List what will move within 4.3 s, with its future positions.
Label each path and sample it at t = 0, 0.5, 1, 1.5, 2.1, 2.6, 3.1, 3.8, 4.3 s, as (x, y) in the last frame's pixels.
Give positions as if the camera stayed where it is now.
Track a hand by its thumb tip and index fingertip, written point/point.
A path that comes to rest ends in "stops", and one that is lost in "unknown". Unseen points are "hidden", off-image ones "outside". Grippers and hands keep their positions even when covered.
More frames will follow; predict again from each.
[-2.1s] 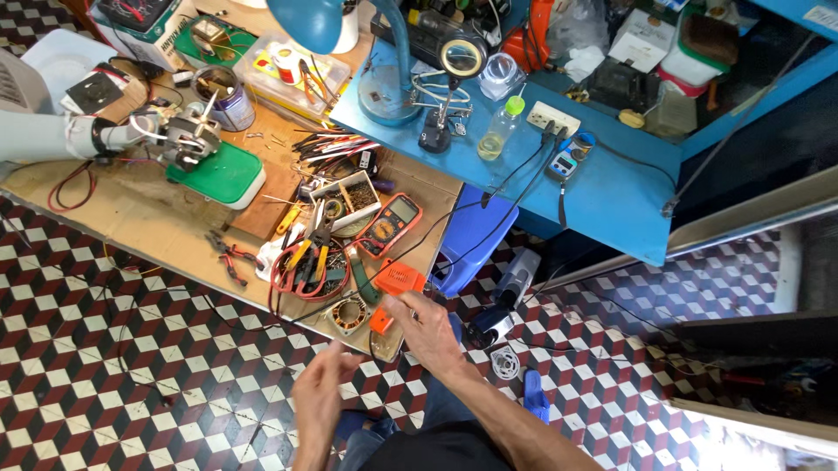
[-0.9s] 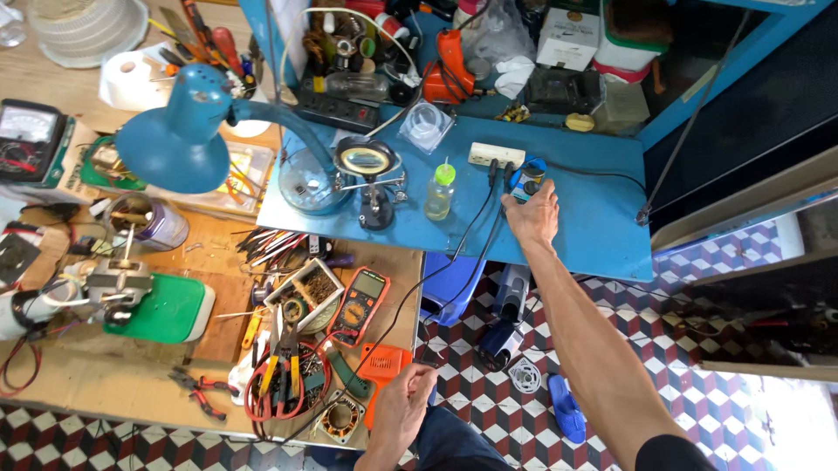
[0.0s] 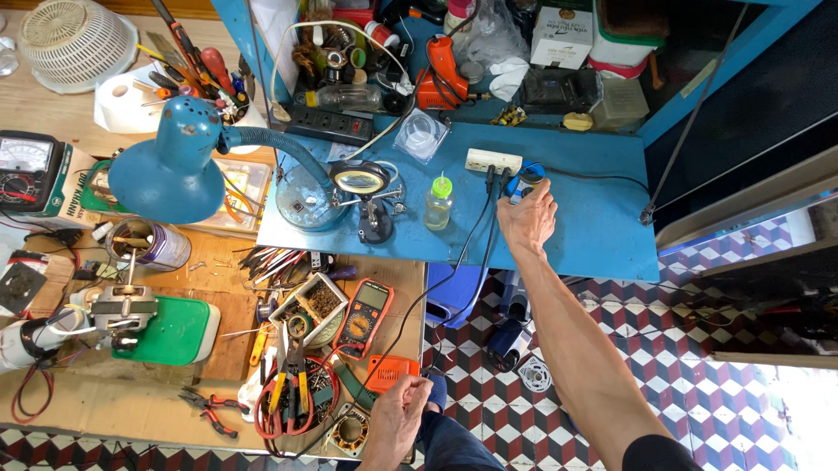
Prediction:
blue clamp meter: (525, 184) (504, 232) (522, 202) stops
white power strip: (494, 162) (470, 194) (491, 160) stops
left hand: (428, 386)/(425, 388) (436, 390)/(432, 389) (393, 392)/(391, 390) outside (248, 445)/(263, 438) (339, 402)/(349, 399) (356, 391)/(362, 389) (279, 376)/(285, 388) outside
right hand: (503, 202)/(548, 181) (480, 249)/(532, 229) (411, 371)/(435, 329) (216, 470)/(236, 428) (254, 418)/(281, 391) (449, 283)/(469, 273) (453, 266)/(471, 256) (320, 325)/(318, 316) outside

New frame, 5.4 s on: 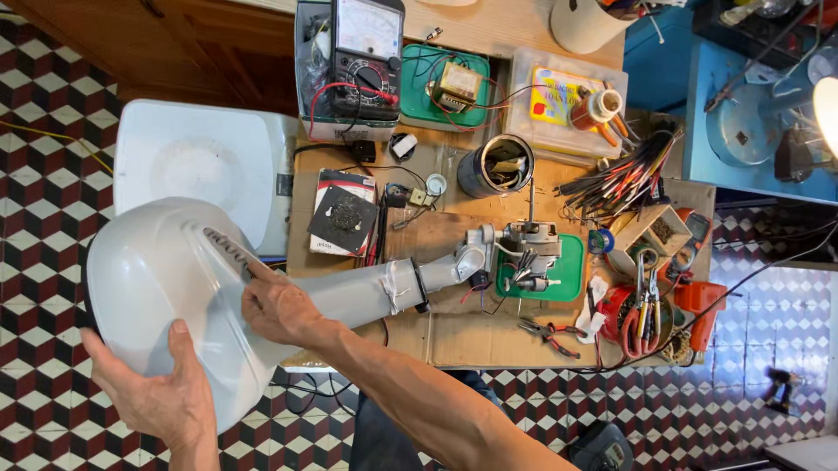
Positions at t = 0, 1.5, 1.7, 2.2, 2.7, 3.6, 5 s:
left hand: (183, 331)/(91, 344) (657, 324)/(653, 320) (664, 328)/(659, 322) (725, 339)/(719, 333) (718, 339)/(709, 333) (773, 351)/(761, 338) (518, 178)/(508, 185)
right hand: (250, 305)/(253, 304) (782, 353)/(745, 360) (800, 347)/(768, 352) (813, 341)/(781, 345) (806, 335)/(777, 340) (776, 331)/(755, 323) (688, 322)/(659, 321)

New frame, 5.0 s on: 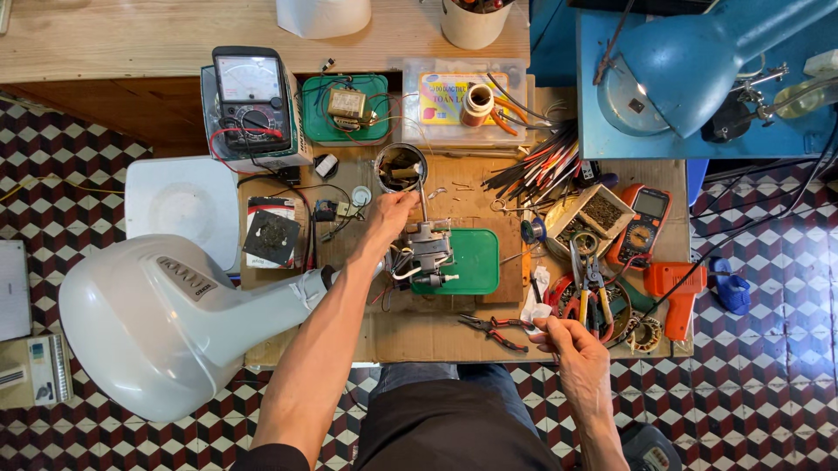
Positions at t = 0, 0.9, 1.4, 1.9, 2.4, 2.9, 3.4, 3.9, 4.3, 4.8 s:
left hand: (414, 196)/(415, 201) (395, 195)/(390, 199) (391, 194)/(387, 201) (397, 198)/(390, 204) (398, 195)/(397, 204) (398, 195)/(396, 201) (397, 198)/(388, 204) stops
right hand: (557, 321)/(540, 322) (523, 291)/(513, 297) (435, 256)/(434, 227) (442, 254)/(443, 230) (456, 250)/(454, 230) (459, 252)/(460, 232) (461, 254)/(463, 232) (465, 255)/(467, 234) (466, 257)/(468, 236) (472, 257)/(471, 238)

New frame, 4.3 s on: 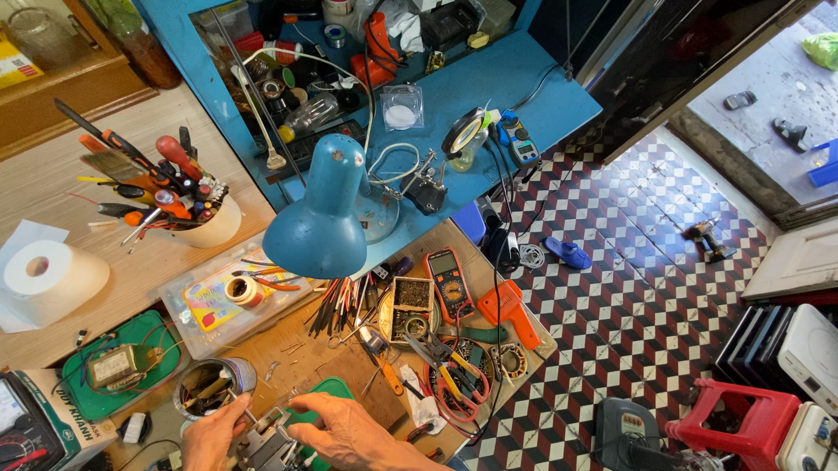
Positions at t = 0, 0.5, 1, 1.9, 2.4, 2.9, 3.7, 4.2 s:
left hand: (243, 397)/(244, 406) (239, 394)/(241, 404) (242, 393)/(240, 403) outside outside outside outside outside
right hand: (295, 433)/(294, 406) (300, 429)/(299, 405) (303, 431)/(303, 404) (342, 453)/(340, 429) outside/(341, 463) outside outside outside

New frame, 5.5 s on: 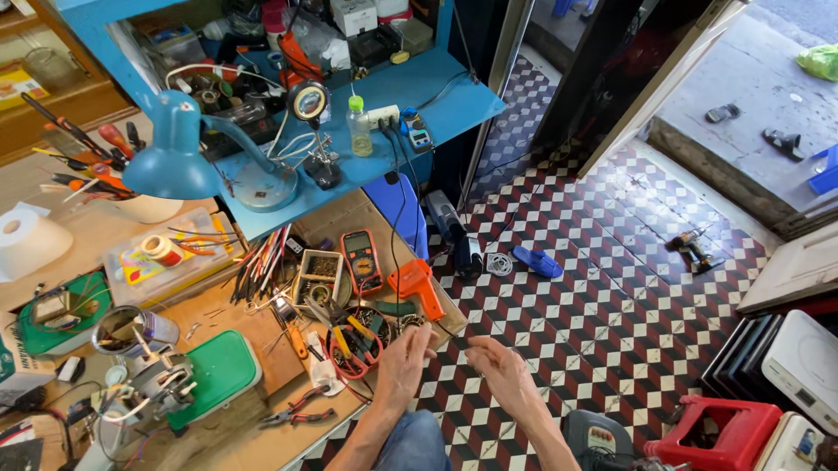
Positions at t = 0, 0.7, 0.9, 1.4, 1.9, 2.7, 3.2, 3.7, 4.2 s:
blue clamp meter: (415, 130) (415, 130) (415, 130) (421, 136) (421, 127) (415, 110) stops
white power strip: (381, 116) (381, 116) (381, 116) (381, 116) (381, 116) (386, 110) (381, 100) (409, 94) hidden
black plug with cord: (382, 127) (382, 127) (382, 127) (382, 127) (382, 127) (393, 129) (382, 151) outside outside
left hand: (424, 331)/(433, 342) (460, 201)/(455, 201) (463, 163)/(448, 160) (441, 128)/(414, 135) (436, 125)/(411, 129) (399, 127)/(398, 135) (397, 147)/(389, 154) outside outside
right hand: (474, 354)/(472, 342) (484, 168)/(479, 168) (461, 116)/(457, 117) (424, 121)/(428, 122) (424, 116)/(429, 119) (396, 109)/(397, 110) (387, 104)/(384, 103) (419, 168)/(410, 166) (490, 380)/(473, 377)

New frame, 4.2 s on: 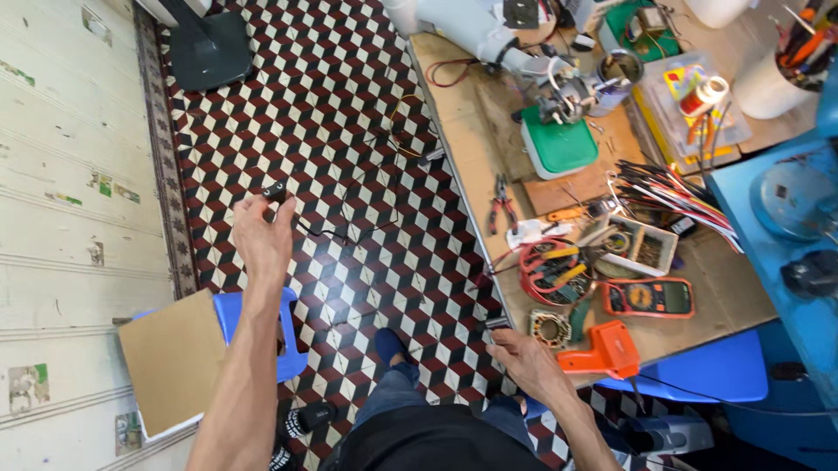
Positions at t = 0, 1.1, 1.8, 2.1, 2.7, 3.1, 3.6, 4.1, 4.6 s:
left hand: (290, 201)/(278, 197) (401, 24)/(408, 38) outside outside/(457, 6) (493, 0)/(489, 14) (494, 2)/(493, 24) (496, 20)/(502, 34) (498, 40)/(502, 55) (500, 20)/(505, 36)
right hand: (491, 347)/(495, 334) (439, 35)/(436, 65) (471, 50)/(466, 64) (480, 45)/(469, 61) (520, 74)/(504, 85) (516, 74)/(525, 101) (517, 60)/(535, 95) (513, 69)/(527, 99) (510, 67)/(522, 95)

